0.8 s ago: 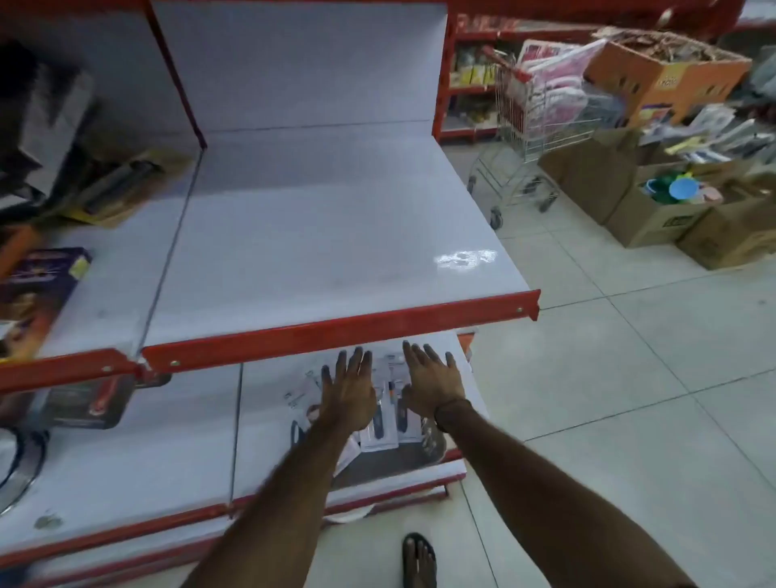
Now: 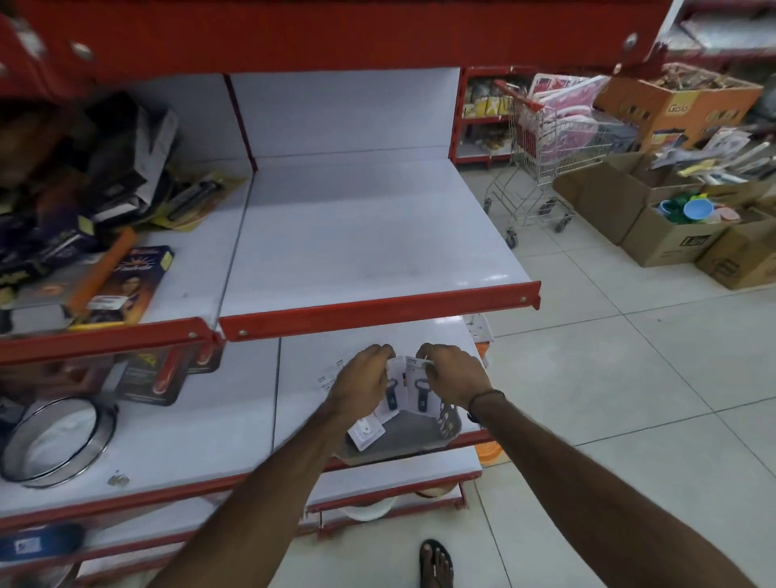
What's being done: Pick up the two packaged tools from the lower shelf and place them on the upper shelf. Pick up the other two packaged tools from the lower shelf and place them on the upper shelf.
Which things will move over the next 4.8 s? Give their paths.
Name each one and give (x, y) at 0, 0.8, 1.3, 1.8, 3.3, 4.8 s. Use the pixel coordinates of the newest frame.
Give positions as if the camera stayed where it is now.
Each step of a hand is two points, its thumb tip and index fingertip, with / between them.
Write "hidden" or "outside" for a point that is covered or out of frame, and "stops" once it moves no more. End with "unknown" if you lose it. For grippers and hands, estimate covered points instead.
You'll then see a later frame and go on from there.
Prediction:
packaged dark-handled opener: (392, 390) (283, 246) (292, 274) (298, 279) stops
packaged dark-handled opener: (422, 389) (359, 237) (350, 267) (350, 276) stops
packaged white-handled opener: (356, 419) (356, 419) (356, 419) (356, 419) (372, 386) (397, 267)
packaged white-handled opener: hidden (367, 389) (367, 389) (367, 389) (393, 382) (446, 257)
left hand: (387, 371)/(392, 358) (259, 193)/(285, 193) (282, 235)/(298, 225) (310, 314)/(317, 292) (367, 377)/(367, 365) (379, 226)/(382, 220)
right hand: (425, 366)/(420, 356) (363, 176)/(344, 172) (346, 217)/(338, 217) (357, 285)/(356, 291) (405, 365)/(396, 348) (433, 219)/(427, 214)

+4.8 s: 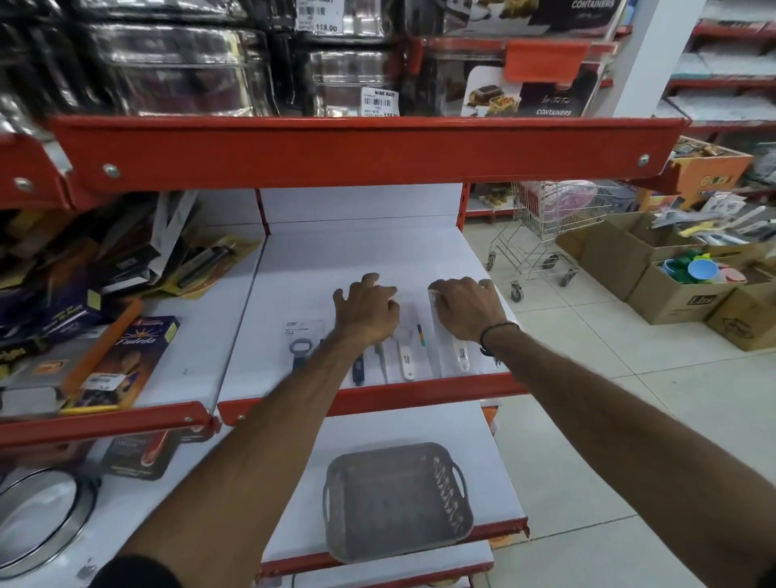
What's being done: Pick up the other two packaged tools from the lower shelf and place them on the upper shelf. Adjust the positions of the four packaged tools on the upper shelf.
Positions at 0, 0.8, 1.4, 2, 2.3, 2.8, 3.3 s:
packaged dark-handled opener: (302, 349) (295, 363) stops
packaged dark-handled opener: (359, 356) (344, 355) (344, 353) (345, 355) (345, 353) (346, 366) (346, 366)
packaged white-handled opener: (405, 346) (390, 365) (401, 349) (388, 351) stops
packaged white-handled opener: (457, 339) (456, 348) (454, 355) (454, 355) (454, 355) (444, 347) (441, 350)
left hand: (388, 302)/(390, 293) (298, 384)/(302, 347) (334, 358)/(329, 323) (345, 378)/(348, 344) (355, 364)/(350, 335) (398, 374)/(389, 339) (400, 374)/(392, 339)
right hand: (443, 297)/(437, 290) (352, 381)/(343, 337) (379, 364)/(365, 309) (397, 376)/(377, 331) (412, 364)/(394, 311) (450, 372)/(434, 325) (436, 377)/(423, 325)

